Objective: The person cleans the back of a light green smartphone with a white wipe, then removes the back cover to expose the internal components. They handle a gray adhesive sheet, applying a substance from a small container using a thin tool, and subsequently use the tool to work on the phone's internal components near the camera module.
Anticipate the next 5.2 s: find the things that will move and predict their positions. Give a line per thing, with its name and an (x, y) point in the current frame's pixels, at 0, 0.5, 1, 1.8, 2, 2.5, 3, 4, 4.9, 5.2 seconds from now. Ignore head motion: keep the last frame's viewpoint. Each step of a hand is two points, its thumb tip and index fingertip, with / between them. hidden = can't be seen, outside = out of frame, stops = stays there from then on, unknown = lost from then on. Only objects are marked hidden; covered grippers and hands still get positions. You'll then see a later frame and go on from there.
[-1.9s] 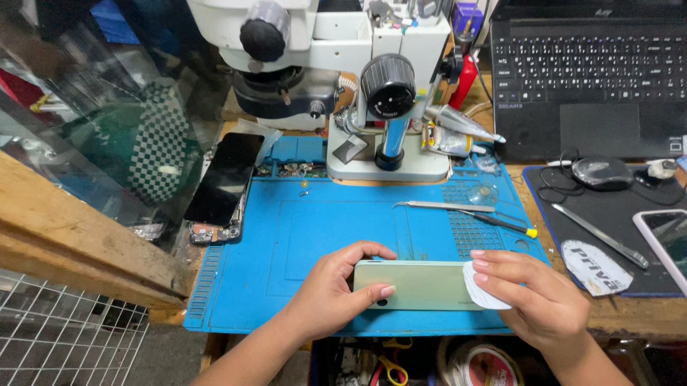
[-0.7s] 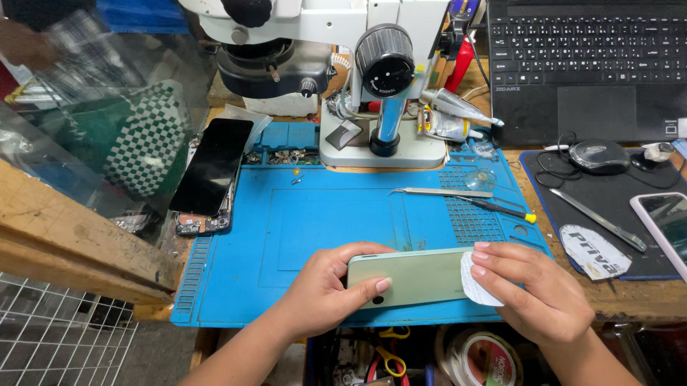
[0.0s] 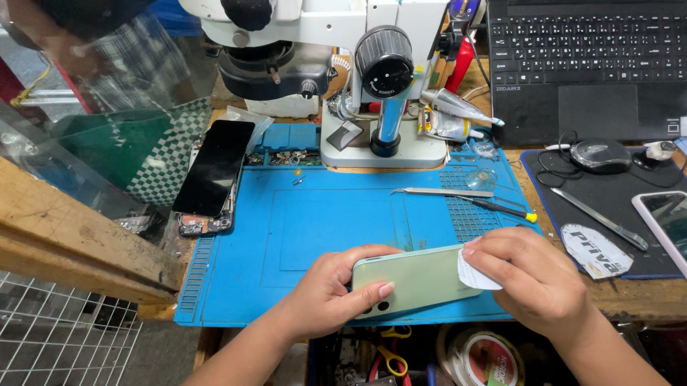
light green smartphone: (416, 280) (417, 282) (415, 283) (408, 272) (411, 274) (411, 274) (422, 273) (423, 270) (456, 245) (455, 236)
white plastic pry card: (477, 270) (462, 272) (441, 273) (428, 253) (431, 257) (443, 253) (476, 254) (526, 258) (502, 215) (479, 201)
light green phone back cover: (416, 282) (417, 283) (415, 284) (408, 274) (411, 276) (411, 278) (422, 277) (425, 274) (458, 250) (458, 238)
left hand: (389, 288)/(400, 261) (387, 288)/(401, 260) (389, 288)/(404, 259) (383, 275)/(394, 252) (385, 278)/(397, 256) (385, 280)/(398, 258) (387, 279)/(399, 261) (385, 276)/(394, 256) (462, 276)/(459, 233) (463, 253)/(458, 228)
right hand: (484, 273)/(471, 248) (478, 272)/(459, 250) (460, 271)/(438, 251) (450, 262)/(417, 247) (451, 261)/(424, 248) (466, 265)/(441, 256) (496, 273)/(468, 258) (521, 268)/(517, 261) (501, 238)/(494, 214) (490, 236)/(494, 207)

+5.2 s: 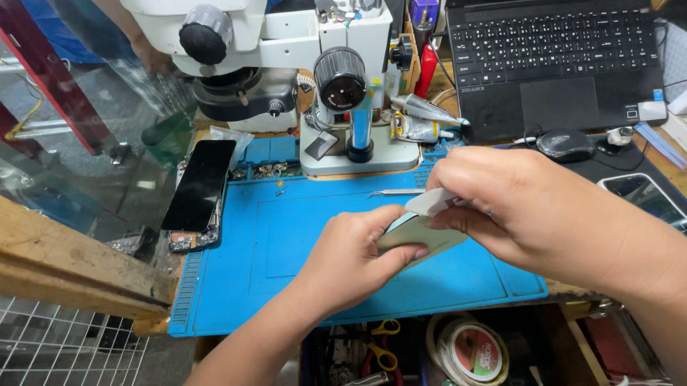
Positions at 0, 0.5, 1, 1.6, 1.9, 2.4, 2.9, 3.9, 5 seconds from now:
light green smartphone: (419, 236) (392, 232) (412, 238) (409, 233) (413, 232) (411, 232) (410, 233) (382, 229) (402, 252)
white plastic pry card: (432, 202) (456, 201) (489, 194) (482, 201) (476, 218) (457, 252) (450, 267) (460, 267) (461, 232)
light green phone back cover: (421, 238) (392, 234) (412, 241) (409, 236) (413, 235) (411, 235) (410, 235) (384, 231) (405, 256)
left hand: (425, 251)/(422, 228) (402, 237)/(402, 213) (423, 231)/(421, 210) (417, 229)/(413, 209) (418, 229)/(415, 210) (417, 227)/(414, 210) (416, 229)/(414, 210) (376, 214)/(368, 198) (385, 263)/(390, 232)
right hand: (444, 234)/(445, 206) (452, 222)/(457, 208) (467, 212)/(472, 204) (459, 220)/(467, 210) (453, 236)/(461, 227) (434, 267)/(440, 260) (433, 281)/(437, 269) (432, 284)/(438, 271) (472, 249)/(462, 233)

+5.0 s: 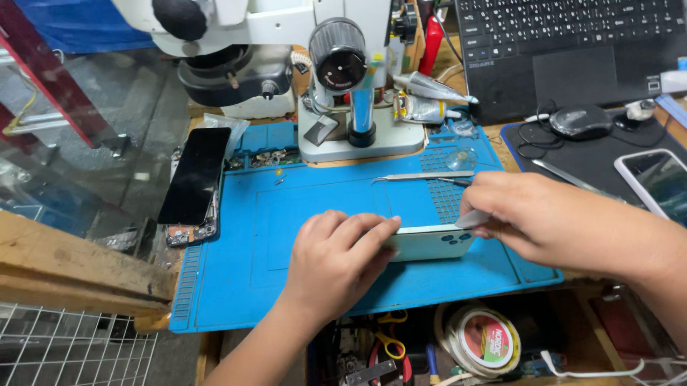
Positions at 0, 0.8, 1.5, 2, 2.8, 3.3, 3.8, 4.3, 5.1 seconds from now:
light green smartphone: (410, 242) (398, 233) (400, 236) stops
white plastic pry card: (472, 220) (467, 221) (501, 210) (477, 222) (481, 218) (471, 217) (473, 217) (494, 212) (505, 220)
left hand: (392, 254)/(396, 222) (415, 245)/(445, 218) (419, 249)/(450, 223) (423, 247)/(451, 224) (423, 249)/(449, 225) (420, 249)/(447, 223) (420, 250)/(447, 223) (420, 250)/(448, 225) (424, 250)/(450, 229)
right hand: (484, 237)/(473, 221) (487, 228)/(469, 218) (515, 224)/(491, 211) (495, 229)/(472, 218) (494, 227)/(473, 214) (490, 229)/(475, 220) (483, 228)/(474, 220) (477, 225)/(476, 221) (492, 228)/(489, 222)

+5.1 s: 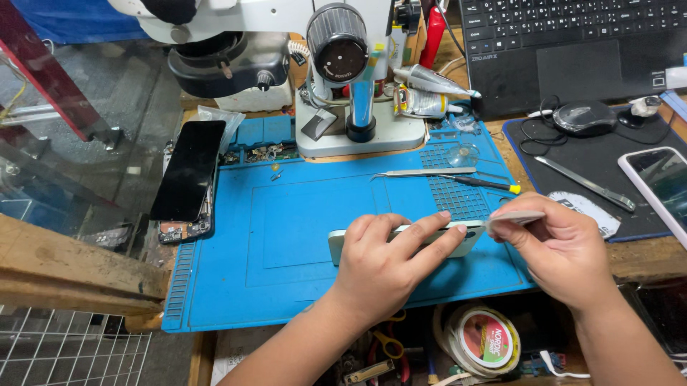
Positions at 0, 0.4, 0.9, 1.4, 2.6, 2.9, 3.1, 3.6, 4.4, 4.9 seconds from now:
white plastic pry card: (514, 220) (506, 231) (523, 224) (507, 228) (508, 232) (508, 232) (505, 233) (497, 241) (522, 233) (509, 261)
light green phone back cover: (419, 244) (416, 244) (418, 243) (418, 242) (418, 243) (418, 244) (418, 242) (413, 245) (420, 247) (443, 251)
right hand: (500, 228)/(497, 221) (492, 240)/(489, 232) (508, 233)/(512, 220) (495, 239)/(495, 227) (493, 242)/(492, 233) (494, 243)/(493, 232) (490, 244)/(489, 235) (486, 249)/(485, 240) (505, 237)/(508, 231) (486, 267)/(497, 259)

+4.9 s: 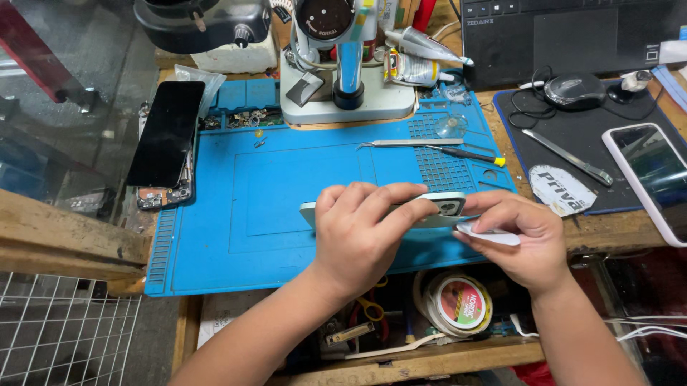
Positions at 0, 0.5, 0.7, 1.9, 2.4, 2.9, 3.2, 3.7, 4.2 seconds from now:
light green smartphone: (392, 211) (457, 230) (459, 225) (407, 198) (412, 196) (387, 193) stops
white plastic pry card: (489, 234) (538, 257) (535, 253) (470, 198) (471, 197) (475, 182) (477, 171) (470, 168) (470, 180)
light green phone back cover: (424, 221) (459, 249) (459, 239) (417, 213) (420, 212) (392, 201) stops
left hand: (412, 216)/(429, 203) (432, 243)/(427, 239) (424, 242)/(432, 235) (386, 222)/(420, 209) (397, 209)/(412, 202) (383, 187)/(369, 175) stops
right hand: (466, 239)/(478, 232) (488, 240)/(514, 234) (485, 237)/(508, 225) (476, 197)/(474, 176) (490, 196)/(466, 175) (456, 193)/(461, 187) (466, 178)/(479, 171) (459, 171)/(477, 160) (458, 180)/(475, 178)

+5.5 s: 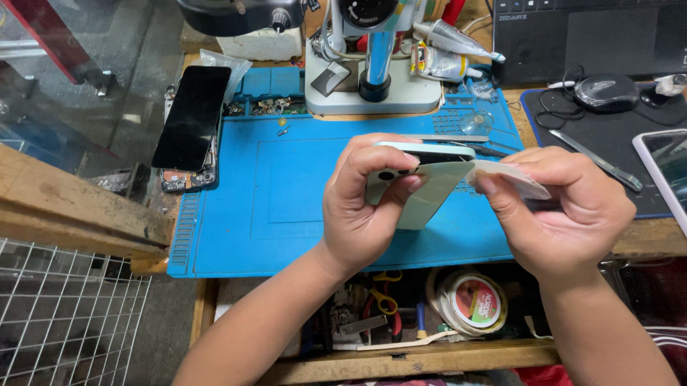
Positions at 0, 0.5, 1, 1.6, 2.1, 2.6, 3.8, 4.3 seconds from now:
light green smartphone: (423, 182) (422, 181) (421, 179) (377, 189) (333, 205) (332, 206) (352, 209) (418, 206)
white plastic pry card: (508, 179) (470, 207) (469, 219) (505, 187) (505, 187) (505, 187) (505, 187) hidden
light green phone back cover: (426, 191) (426, 190) (425, 187) (378, 199) hidden hidden hidden (421, 174)
left hand: (420, 178)/(407, 162) (420, 176)/(403, 164) (422, 176)/(408, 162) (357, 165)/(344, 152) (286, 149)/(314, 152) (282, 133)/(303, 150) (292, 130)/(321, 142) (363, 179)/(350, 155)
right hand: (485, 179)/(510, 174) (452, 208)/(462, 204) (464, 227)/(464, 198) (427, 253)/(437, 198) (351, 277)/(346, 245) (370, 311)/(430, 189) (373, 289)/(389, 250) (494, 160)/(473, 156)

